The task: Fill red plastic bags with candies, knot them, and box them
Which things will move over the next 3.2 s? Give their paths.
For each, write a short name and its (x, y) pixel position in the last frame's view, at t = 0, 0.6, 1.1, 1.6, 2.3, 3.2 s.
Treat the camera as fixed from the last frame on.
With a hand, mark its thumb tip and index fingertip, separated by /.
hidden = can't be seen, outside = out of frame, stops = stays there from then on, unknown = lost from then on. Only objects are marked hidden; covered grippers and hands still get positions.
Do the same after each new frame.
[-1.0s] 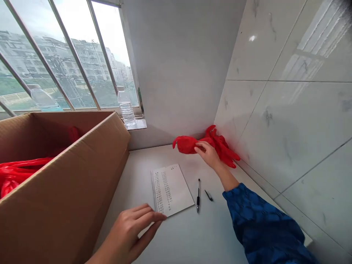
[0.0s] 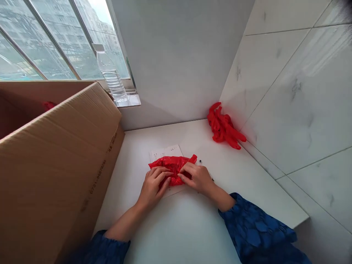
red plastic bag: (173, 167) (172, 164) (168, 167) (173, 171) (178, 171) (191, 210)
left hand: (169, 178)/(173, 177) (167, 178)/(170, 178) (156, 172)/(158, 174) (169, 181)/(172, 174) (163, 177)/(149, 156) (162, 213)/(163, 212)
right hand: (179, 175)/(181, 175) (183, 177)/(181, 176) (192, 168)/(189, 172) (182, 179)/(184, 173) (203, 163)/(205, 150) (225, 157)/(229, 151)

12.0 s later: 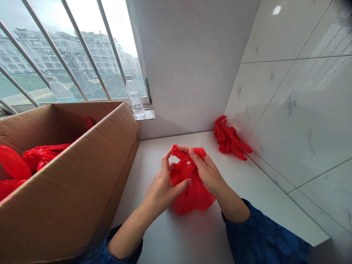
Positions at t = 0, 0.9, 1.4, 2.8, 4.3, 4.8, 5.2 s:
red plastic bag: (190, 186) (190, 202) (189, 200) (177, 181) (176, 180) stops
left hand: (187, 177)/(175, 151) (180, 164)/(181, 173) (182, 167)/(182, 164) (156, 156)/(151, 153) (174, 166)/(174, 168) (169, 160)/(161, 154) (164, 160)/(156, 156)
right hand: (191, 149)/(178, 146) (184, 165)/(183, 178) (188, 167)/(188, 164) (204, 183)/(214, 191) (191, 182)/(206, 182) (185, 179)/(195, 192) (187, 182)/(198, 194)

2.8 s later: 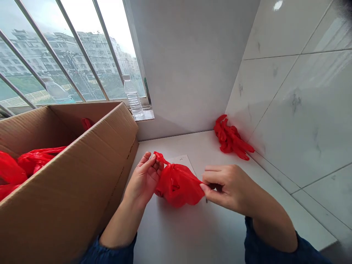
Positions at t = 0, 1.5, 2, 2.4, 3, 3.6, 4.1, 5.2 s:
red plastic bag: (178, 184) (177, 182) (176, 180) (176, 182) (180, 185) (186, 188) (190, 189) (183, 194)
left hand: (155, 158)/(150, 155) (175, 168)/(175, 169) (170, 161)/(161, 156) (164, 161)/(156, 157) (171, 174)/(174, 163) (182, 174)/(183, 165) (184, 174)/(183, 177) (182, 193)/(182, 180)
right hand: (206, 186)/(217, 195) (193, 184)/(208, 184) (186, 181)/(197, 195) (189, 184)/(200, 197) (197, 178)/(199, 179) (181, 175)/(183, 176) (184, 164)/(187, 169) (176, 211)/(179, 173)

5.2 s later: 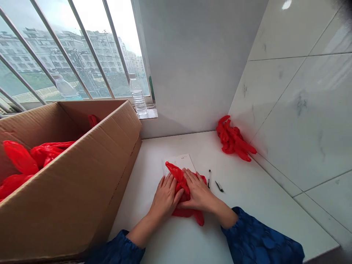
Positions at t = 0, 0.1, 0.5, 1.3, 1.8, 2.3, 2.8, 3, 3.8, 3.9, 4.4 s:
red plastic bag: (184, 191) (185, 190) (184, 190) (183, 193) (180, 173) (185, 183) (185, 189) (185, 189) (171, 206) (158, 198) (161, 207)
left hand: (183, 190)/(183, 178) (182, 189)/(182, 177) (182, 189)/(180, 177) (181, 200)/(179, 179) (175, 164)/(174, 172) (179, 180)/(180, 170) (181, 187)/(183, 175) (181, 187)/(184, 176) (163, 202)/(162, 209) (151, 195)/(151, 199) (152, 207)/(152, 213)
right hand: (177, 208)/(181, 171) (177, 207)/(181, 172) (177, 203)/(182, 172) (192, 203)/(186, 176) (194, 178)/(188, 170) (182, 192)/(186, 167) (180, 198)/(183, 174) (180, 196)/(182, 175) (199, 182)/(199, 183) (209, 172)/(212, 177) (208, 180)/(209, 180)

